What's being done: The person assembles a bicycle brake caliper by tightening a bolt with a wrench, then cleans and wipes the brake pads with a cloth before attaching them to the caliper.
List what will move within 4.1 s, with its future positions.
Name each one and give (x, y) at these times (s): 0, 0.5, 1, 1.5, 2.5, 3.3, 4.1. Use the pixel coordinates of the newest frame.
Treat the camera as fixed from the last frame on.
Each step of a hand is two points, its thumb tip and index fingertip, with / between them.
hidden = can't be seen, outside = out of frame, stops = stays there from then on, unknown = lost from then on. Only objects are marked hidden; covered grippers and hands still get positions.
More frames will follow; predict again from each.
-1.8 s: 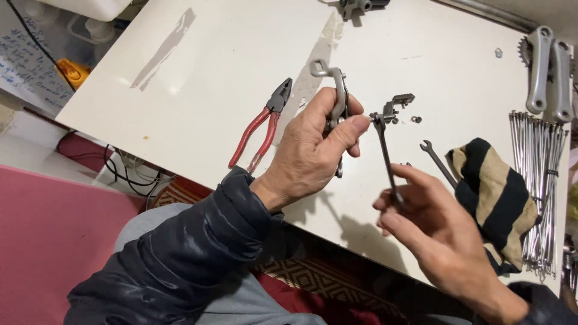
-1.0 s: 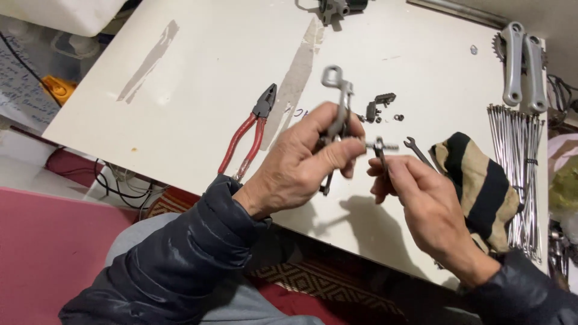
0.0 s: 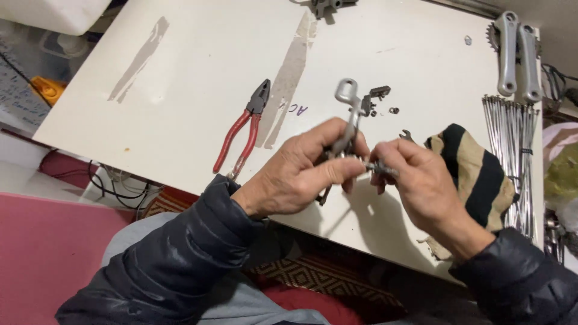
silver brake caliper: (344, 137) (314, 108) (351, 143) (295, 106) (314, 131) (315, 144) (363, 148)
small open-ended wrench: (383, 169) (364, 156) (383, 164) (353, 162) (404, 155) (360, 179) (362, 184)
left hand: (360, 164)/(367, 156) (330, 133)/(324, 128) (359, 183)/(365, 176) (317, 122)/(314, 119) (337, 141)/(337, 140) (317, 124)/(322, 127) (371, 147)/(376, 143)
right hand: (379, 148)/(371, 168) (379, 203)/(372, 171) (382, 138)/(373, 145) (350, 220)/(352, 155) (421, 152)/(412, 139) (362, 205)/(342, 202) (365, 173)/(366, 166)

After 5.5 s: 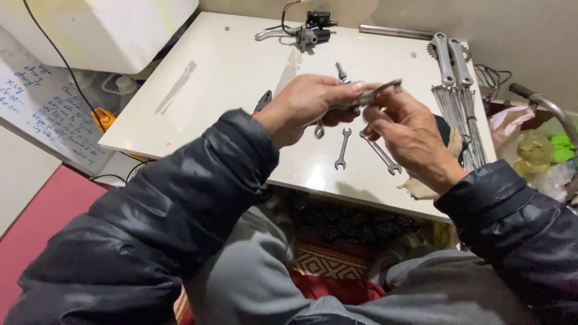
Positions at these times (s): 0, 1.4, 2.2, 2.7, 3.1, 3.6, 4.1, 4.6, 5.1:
silver brake caliper: (354, 97) (331, 83) (320, 103) (316, 97) (316, 93) stops
left hand: (361, 86)/(354, 102) (326, 111)/(323, 122) (320, 127)/(314, 138) (315, 120)/(305, 131) (310, 103)/(298, 104) (308, 102)/(295, 102) (332, 88)/(338, 89) (333, 90)/(336, 96) (336, 97)/(340, 106)
right hand: (366, 111)/(362, 85) (344, 129)/(340, 128) (337, 145)/(335, 141) (353, 103)/(350, 99) (342, 102)/(341, 100) (344, 97)/(341, 94) (336, 96)/(340, 83) (340, 95)/(342, 83) (374, 97)/(378, 92)

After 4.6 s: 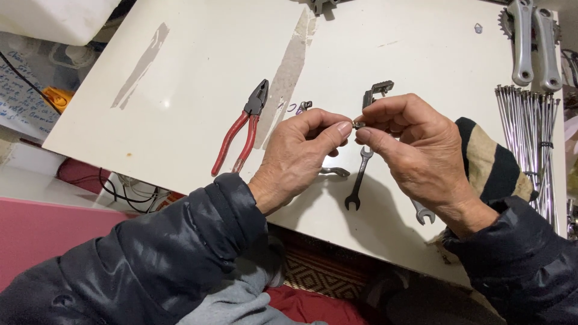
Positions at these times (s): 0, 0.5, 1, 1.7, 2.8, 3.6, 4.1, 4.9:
small metal adjuster bolt: (357, 125) (361, 133) (382, 150) hidden hidden hidden hidden hidden
black and beige striped cloth: (488, 167) (488, 167) (481, 189) (415, 198) (407, 207) (398, 211) stops
left hand: (348, 126)/(352, 131) (352, 131)/(356, 142) (372, 141)/(376, 159) (390, 165)/(384, 182) (388, 155)/(392, 169) (396, 152)/(389, 173) (398, 157)/(392, 169) (379, 154)/(382, 161)
right hand: (358, 133)/(364, 114) (410, 130)/(417, 120) (482, 149)/(486, 142) (413, 167)/(412, 151) (402, 164)/(396, 140) (397, 170)/(394, 149) (393, 172)/(392, 158) (396, 171)/(396, 156)

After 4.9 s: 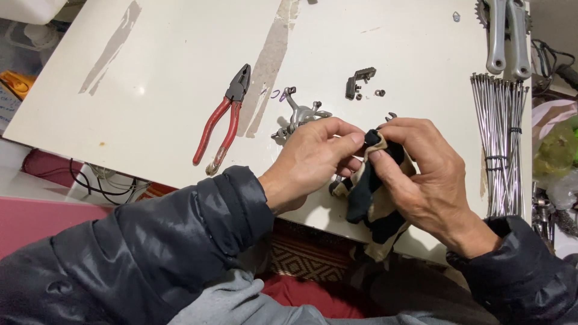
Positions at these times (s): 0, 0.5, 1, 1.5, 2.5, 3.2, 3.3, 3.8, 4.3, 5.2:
silver brake caliper: (301, 118) (301, 118) (301, 118) (301, 118) (301, 118) (301, 122) (301, 121) (311, 119) (333, 133) (331, 127)
small metal adjuster bolt: hidden hidden hidden hidden (353, 143) (358, 150) (362, 145) (373, 146) (363, 121) (366, 124)
black and beige striped cloth: (377, 191) (377, 201) (380, 207) (375, 206) (414, 192) stops
left hand: (361, 135)/(364, 142) (365, 146)/(366, 153) (368, 152)/(360, 167) (362, 146)/(355, 177) (352, 140)/(349, 161) (290, 98)/(285, 84) (294, 99)/(297, 86) (322, 108)/(319, 81) (351, 131)/(357, 111) (349, 131)/(355, 114)
right hand: (377, 151)/(377, 136) (378, 156)/(381, 151) (378, 166)/(375, 159) (372, 165)/(376, 158) (359, 153)/(354, 140) (364, 154)/(356, 150) (366, 152)/(354, 140) (377, 155)/(377, 139) (370, 127)/(374, 117) (374, 130)/(379, 120)

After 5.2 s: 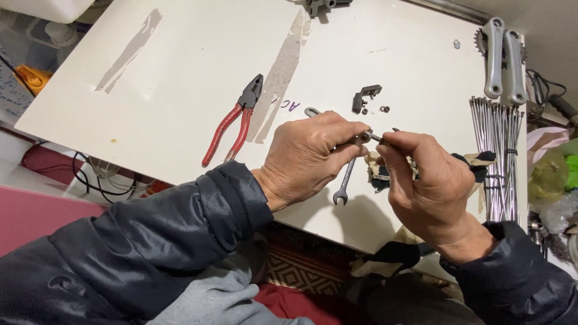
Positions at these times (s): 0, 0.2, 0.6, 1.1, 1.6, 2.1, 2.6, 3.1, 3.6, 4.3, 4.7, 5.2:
silver brake caliper: (345, 140) (347, 141) (350, 142) (347, 141) (347, 143) (347, 143) (347, 144) (346, 146) (348, 147) (348, 148) stops
left hand: (362, 145)/(368, 129) (364, 146)/(370, 131) (367, 147)/(375, 136) (363, 147)/(368, 133) (364, 149)/(369, 133) (361, 147)/(369, 134) (361, 148)/(369, 136) (361, 150)/(367, 139) (362, 151)/(368, 142) (362, 154)/(369, 138) stops
right hand: (385, 145)/(391, 137) (386, 146)/(390, 142) (381, 143)/(389, 136) (380, 146)/(384, 141) (383, 149)/(388, 143) (392, 139)/(376, 160) (389, 142)/(370, 160) (379, 152)/(382, 144) (384, 151)/(381, 154) (378, 152)/(379, 154) (377, 154)/(380, 150) (386, 148)/(379, 168)

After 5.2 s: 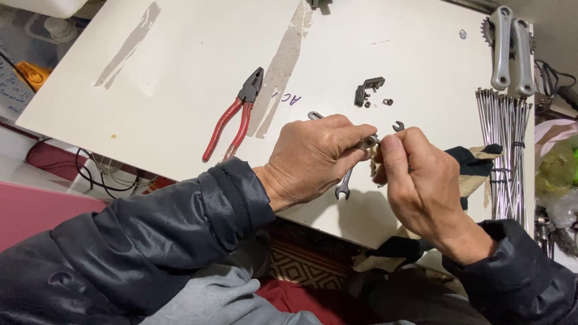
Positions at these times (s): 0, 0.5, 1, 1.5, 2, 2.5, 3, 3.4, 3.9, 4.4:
left hand: (366, 149)/(374, 131) (369, 149)/(375, 129) (367, 151)/(374, 131) (367, 149)/(374, 127) (367, 151)/(374, 128) (367, 153)/(374, 130) (368, 153)/(375, 132) (367, 153)/(374, 131) (360, 151)/(361, 134) (362, 156)/(369, 139)
right hand: (389, 139)/(382, 160) (385, 140)/(377, 149) (379, 149)/(383, 141) (379, 146)/(383, 138) (378, 146)/(381, 142) (381, 143)/(374, 162) (379, 143)/(384, 152) (378, 144)/(384, 153) (372, 149)/(382, 140) (370, 144)/(380, 146)

